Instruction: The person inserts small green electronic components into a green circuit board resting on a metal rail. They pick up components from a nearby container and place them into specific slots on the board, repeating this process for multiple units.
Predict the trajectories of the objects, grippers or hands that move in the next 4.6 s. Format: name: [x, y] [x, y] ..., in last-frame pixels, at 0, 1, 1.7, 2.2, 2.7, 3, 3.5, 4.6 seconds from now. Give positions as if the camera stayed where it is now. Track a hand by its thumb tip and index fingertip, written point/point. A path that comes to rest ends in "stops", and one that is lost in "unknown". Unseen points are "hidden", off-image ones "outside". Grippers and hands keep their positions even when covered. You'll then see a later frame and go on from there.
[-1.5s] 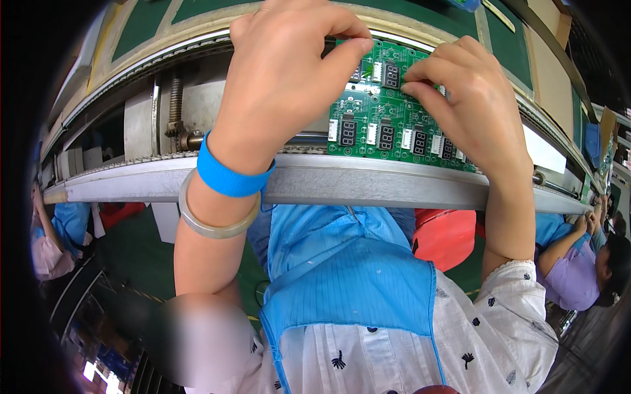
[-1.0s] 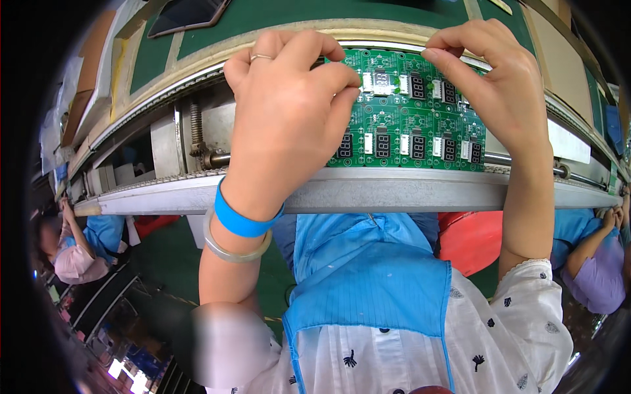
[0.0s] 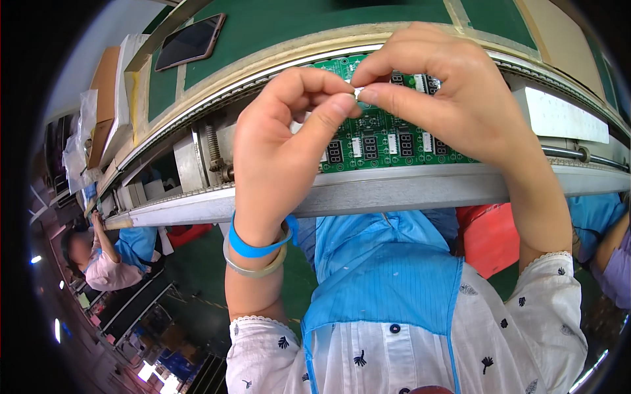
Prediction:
left hand: [346, 100]/[343, 94] [344, 92]/[360, 101] [273, 84]/[290, 78] [262, 95]/[273, 95] [252, 101]/[260, 100] [279, 95]/[279, 94] [276, 79]/[277, 65] outside
right hand: [375, 97]/[369, 80] [373, 92]/[364, 76] [366, 88]/[360, 78] [365, 91]/[358, 81] [362, 88]/[355, 79] [360, 90]/[358, 80] outside outside

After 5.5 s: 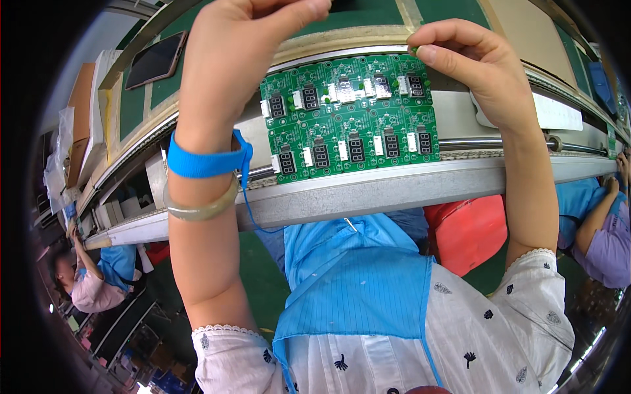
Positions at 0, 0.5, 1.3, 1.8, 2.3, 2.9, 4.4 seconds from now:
small green LED: [414, 50] [412, 61] [399, 81] [397, 83] [395, 84] hidden hidden
left hand: [319, 2]/outside [339, 66]/[342, 50] [343, 73]/[342, 61] [340, 68]/[337, 66] [341, 72]/[338, 69] [342, 74]/[338, 69] [348, 94]/[353, 86]
right hand: [427, 53]/[414, 41] [427, 67]/[415, 56] [418, 87]/[403, 71] [417, 87]/[398, 71] [414, 90]/[394, 74] [413, 88]/[383, 67] [444, 54]/[432, 30]

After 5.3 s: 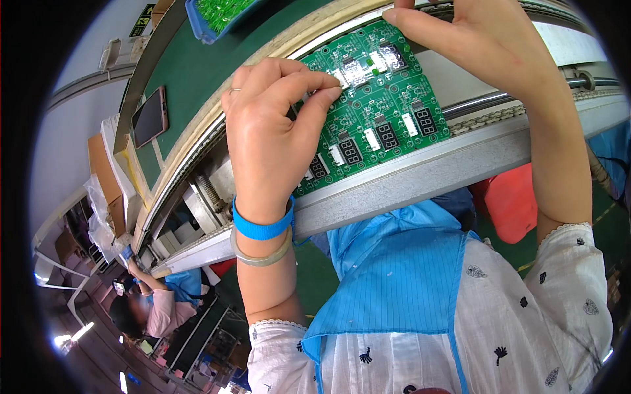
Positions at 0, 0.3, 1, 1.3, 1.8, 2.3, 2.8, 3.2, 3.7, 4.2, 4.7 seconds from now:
left hand: [320, 93]/[324, 82] [332, 91]/[331, 86] [328, 89]/[324, 83] [329, 91]/[327, 88] [328, 89]/[324, 88] [330, 91]/[326, 87] [236, 33]/[227, 28] outside outside [175, 6]/[182, 0] [234, 47]/[243, 32]
right hand: [415, 17]/outside [408, 10]/outside [407, 11]/outside [402, 6]/outside [406, 3]/outside [406, 6]/outside outside outside outside outside outside

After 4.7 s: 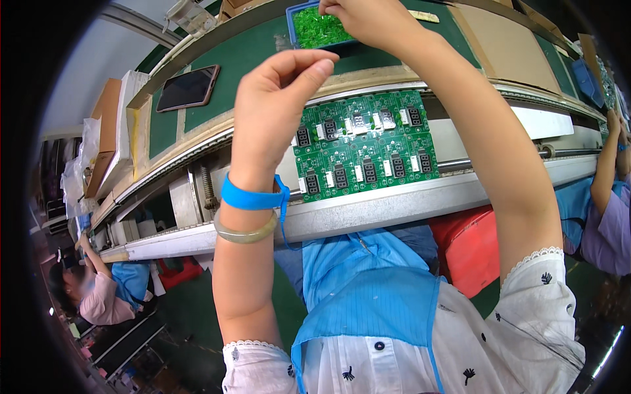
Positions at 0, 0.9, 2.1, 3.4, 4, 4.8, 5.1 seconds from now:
small green LED: hidden [431, 89] [424, 115] stops
small green LED: hidden hidden hidden [292, 120] [298, 124] [320, 140] [320, 141]
left hand: [328, 65]/[332, 59] [339, 94]/[342, 85] [340, 102]/[345, 92] [283, 124]/[287, 111] [290, 128]/[291, 122] [309, 142]/[310, 132] [312, 145]/[312, 139]
right hand: [333, 6]/[331, 9] [439, 84]/[429, 72] [436, 116]/[434, 87] [332, 26]/[332, 19] [335, 8]/[338, 6] [368, 23]/[354, 18] [375, 19]/[361, 12]

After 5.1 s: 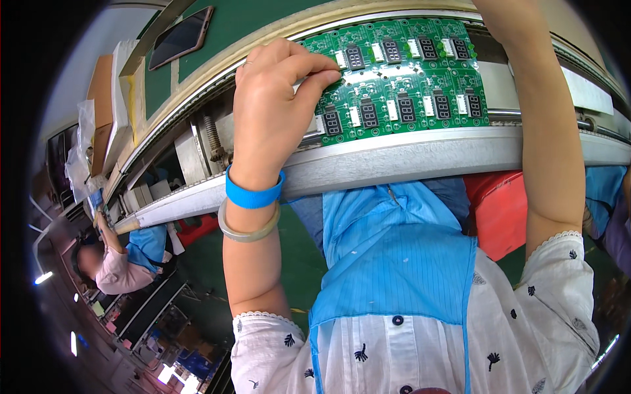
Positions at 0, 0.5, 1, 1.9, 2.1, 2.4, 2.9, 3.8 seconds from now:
small green LED: hidden hidden outside [390, 55] [380, 61] [379, 62] [380, 62] hidden
right hand: outside outside outside [396, 58]/[395, 46] [390, 63]/[391, 54] [389, 66]/[390, 55] [389, 66]/[390, 59] [415, 32]/[423, 25]

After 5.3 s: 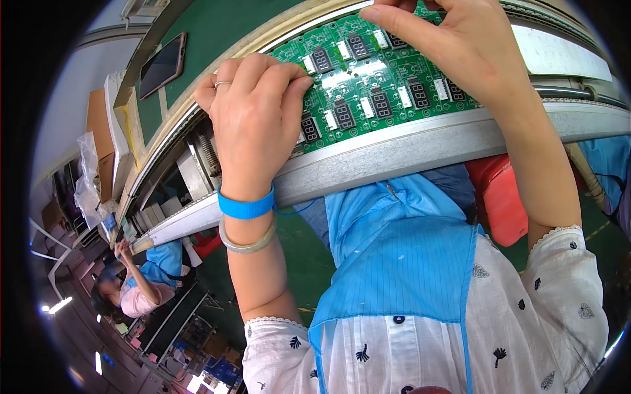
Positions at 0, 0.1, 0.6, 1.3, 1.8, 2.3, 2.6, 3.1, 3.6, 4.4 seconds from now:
left hand: [302, 80]/[298, 78] [304, 80]/[299, 77] [302, 79]/[295, 75] outside outside outside outside [284, 5]/outside [339, 34]/[343, 13] [345, 47]/[347, 28]
right hand: [375, 10]/[394, 8] [371, 10]/[385, 8] [376, 5]/[390, 4] outside unknown

